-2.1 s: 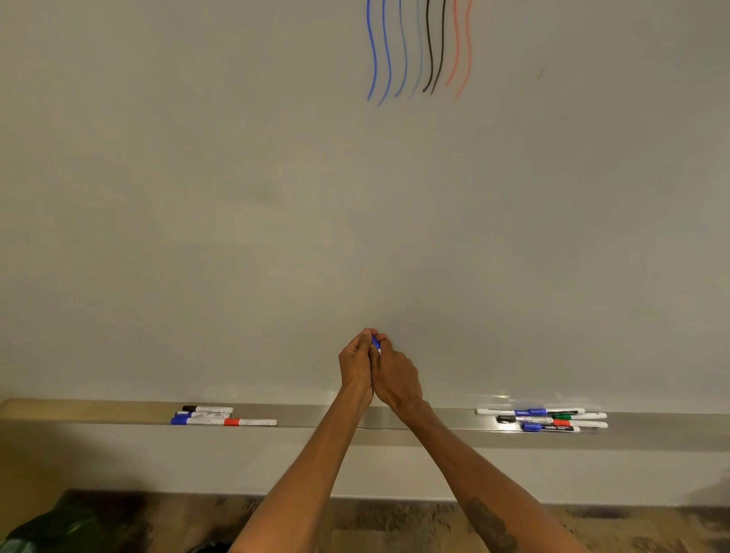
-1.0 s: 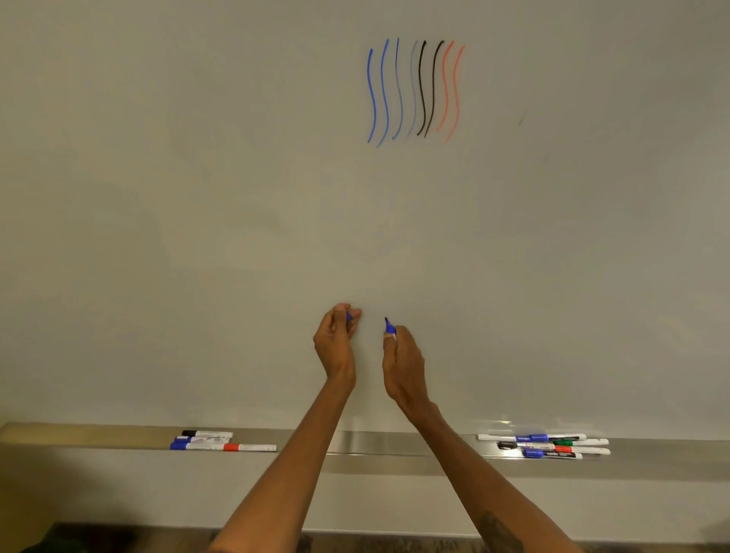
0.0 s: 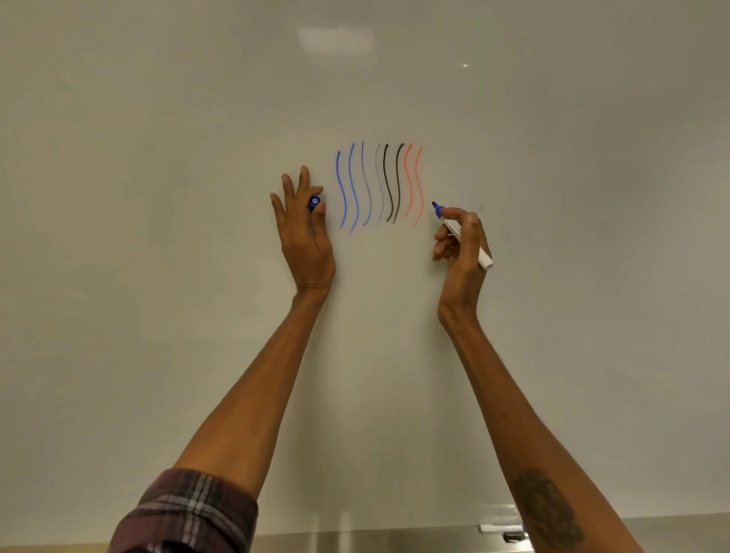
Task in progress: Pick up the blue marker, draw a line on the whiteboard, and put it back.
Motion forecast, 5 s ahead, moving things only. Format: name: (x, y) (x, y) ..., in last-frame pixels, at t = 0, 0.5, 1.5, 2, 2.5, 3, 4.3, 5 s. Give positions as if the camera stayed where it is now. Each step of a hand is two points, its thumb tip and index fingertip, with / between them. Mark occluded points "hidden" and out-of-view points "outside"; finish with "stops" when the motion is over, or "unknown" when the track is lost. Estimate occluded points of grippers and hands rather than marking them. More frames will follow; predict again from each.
blue marker with black label: (462, 235) (450, 184) (457, 267) (369, 330) (331, 366) (302, 386) (222, 511) (225, 548)
left hand: (315, 203)/(304, 179) (315, 206)/(305, 182) (311, 209)/(305, 186) (286, 295)/(284, 281) (275, 348)/(279, 336) (254, 370)/(265, 358) (178, 505)/(184, 504) outside
right hand: (465, 225)/(444, 219) (442, 181)/(444, 164) (444, 261)/(443, 247) (368, 329)/(356, 318) (329, 368)/(318, 359) (298, 387)/(290, 376) (234, 519)/(230, 511) (243, 545)/(243, 535)

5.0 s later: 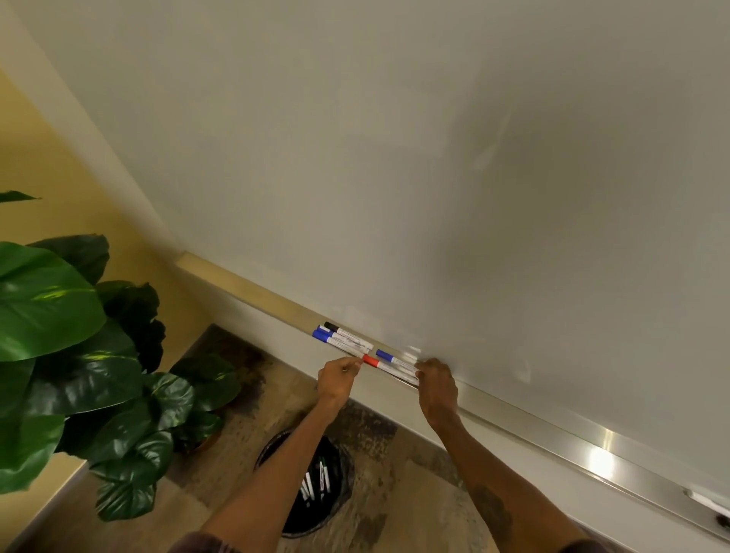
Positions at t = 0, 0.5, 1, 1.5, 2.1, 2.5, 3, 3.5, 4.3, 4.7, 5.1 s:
blue marker with white barrel: (712, 504) (712, 504) (712, 504) (712, 504) (712, 504) (682, 507) (659, 499) (623, 437) (582, 405) (602, 391) outside
left hand: (358, 364)/(360, 360) (352, 371)/(354, 367) (415, 385)/(415, 376) (552, 438)/(555, 429) (673, 512)/(667, 501) (662, 508)/(657, 498) (637, 486)/(635, 478) (619, 443)/(613, 438) (633, 416)/(626, 406) (641, 388)/(654, 392) outside
right hand: (420, 374)/(419, 364) (407, 378)/(407, 362) (464, 397)/(461, 386) (639, 475)/(631, 456) outside (728, 540)/(719, 513) (701, 520)/(686, 497) (691, 472)/(702, 469) (623, 438)/(607, 418) (652, 424)/(641, 414) outside

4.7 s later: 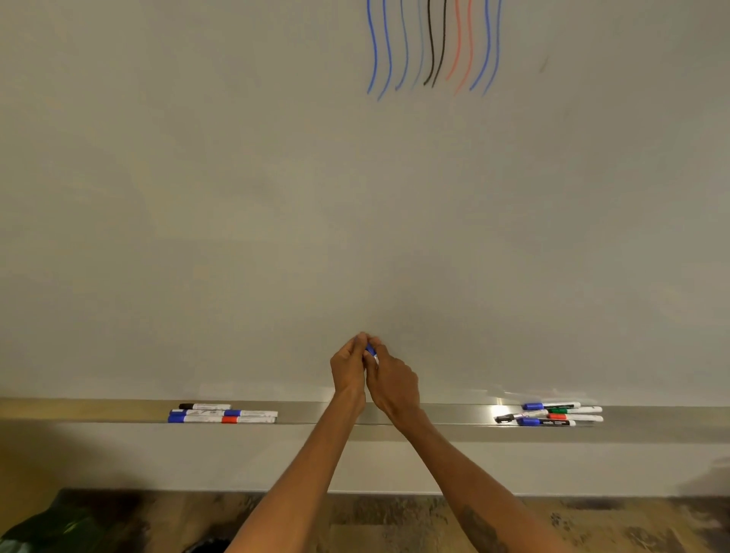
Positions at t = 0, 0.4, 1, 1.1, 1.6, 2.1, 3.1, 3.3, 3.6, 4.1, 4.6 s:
blue marker with white barrel: (372, 353) (406, 281) (511, 117) (530, 115) (548, 48) (522, 116) (439, 191) (379, 235) (329, 273) (280, 300) (244, 321)
left hand: (360, 334)/(368, 334) (346, 252)/(354, 251) (342, 70)/(332, 36) (340, 50)/(331, 13) (344, 61)/(340, 30) (345, 66)/(345, 46) (325, 137)/(319, 125) (289, 194)/(282, 182) (263, 246)/(269, 240) (233, 281)/(241, 274) (207, 305)/(220, 298)
right hand: (370, 352)/(374, 352) (406, 277)/(404, 264) (495, 115)/(504, 97) (516, 98)/(514, 91) (539, 32)/(543, 16) (514, 107)/(516, 87) (428, 183)/(420, 175) (372, 230)/(363, 223) (324, 269)/(315, 262) (282, 296)/(276, 286) (246, 322)/(244, 309)

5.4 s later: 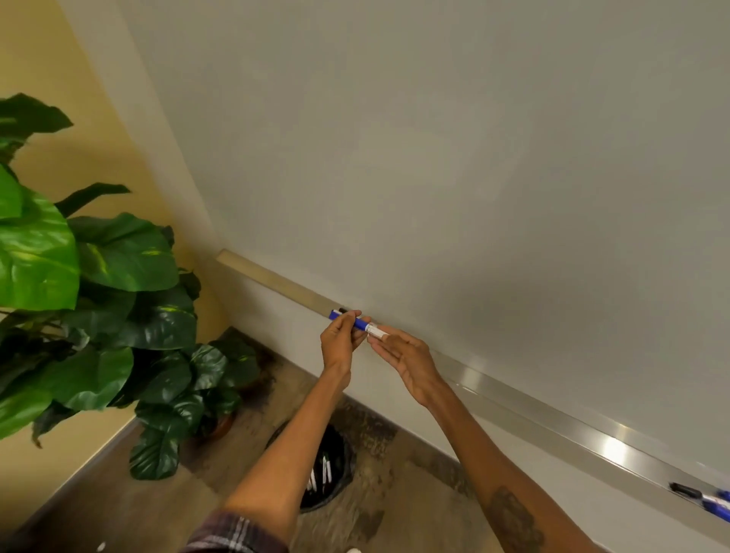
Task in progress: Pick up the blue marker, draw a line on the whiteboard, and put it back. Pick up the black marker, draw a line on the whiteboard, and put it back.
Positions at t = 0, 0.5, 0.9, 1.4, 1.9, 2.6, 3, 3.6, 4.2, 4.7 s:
blue marker with white barrel: (375, 332) (338, 427) (317, 439) (326, 466) hidden hidden hidden hidden hidden hidden
blue marker with black label: (719, 511) (719, 511) (719, 511) (719, 511) (719, 511) (719, 511) outside (681, 473) (607, 403) (609, 387)
left hand: (349, 322)/(359, 318) (306, 395)/(308, 396) (286, 405)/(292, 406) (341, 400)/(346, 401) (509, 407)/(511, 409) (701, 494)/(698, 491) (697, 491)/(700, 489) (700, 468)/(684, 457) (627, 392)/(628, 393) (615, 349)/(625, 357)
right hand: (380, 341)/(375, 333) (344, 436)/(343, 431) (316, 434)/(322, 429) (381, 425)/(377, 422) (542, 429)/(532, 418) outside outside (703, 480)/(697, 471) (638, 408)/(629, 399) (631, 384)/(623, 394)

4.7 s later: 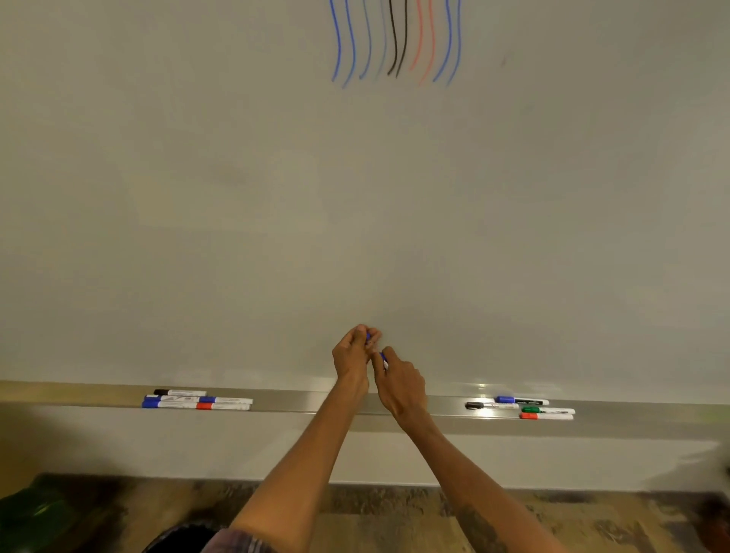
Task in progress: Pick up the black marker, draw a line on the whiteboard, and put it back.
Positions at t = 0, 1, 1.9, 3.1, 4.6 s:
blue marker with black label: (384, 359) (481, 126) (490, 86) (390, 197) (271, 278)
left hand: (364, 330)/(373, 332) (303, 67)/(290, 34) (303, 49)/(297, 21) (278, 143)/(269, 127) (225, 263)/(230, 255)
right hand: (377, 351)/(381, 361) (463, 109)/(462, 101) (477, 77)/(484, 57) (382, 193)/(369, 181) (261, 275)/(258, 270)

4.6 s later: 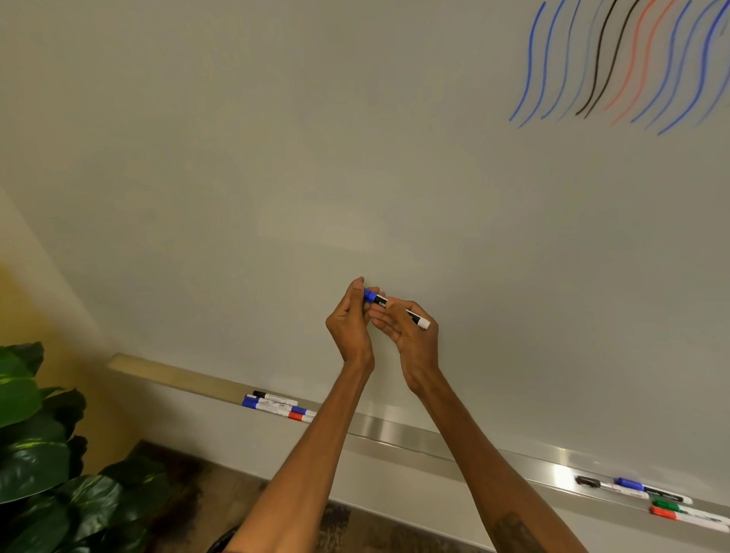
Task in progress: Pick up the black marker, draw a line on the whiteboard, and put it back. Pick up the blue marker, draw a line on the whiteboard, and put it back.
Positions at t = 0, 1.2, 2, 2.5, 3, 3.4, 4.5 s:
blue marker with black label: (396, 309) (329, 385) (320, 409) stops
left hand: (358, 290)/(362, 282) (299, 369)/(305, 370) (282, 431)/(285, 430) (291, 435)/(295, 435) (339, 427)/(340, 422) (419, 445)/(421, 441) (594, 492)/(577, 472)
right hand: (391, 306)/(385, 300) (344, 392)/(341, 388) (332, 419)/(334, 412) (345, 423)/(341, 410) (387, 434)/(381, 423) (480, 462)/(478, 444) (654, 501)/(661, 491)

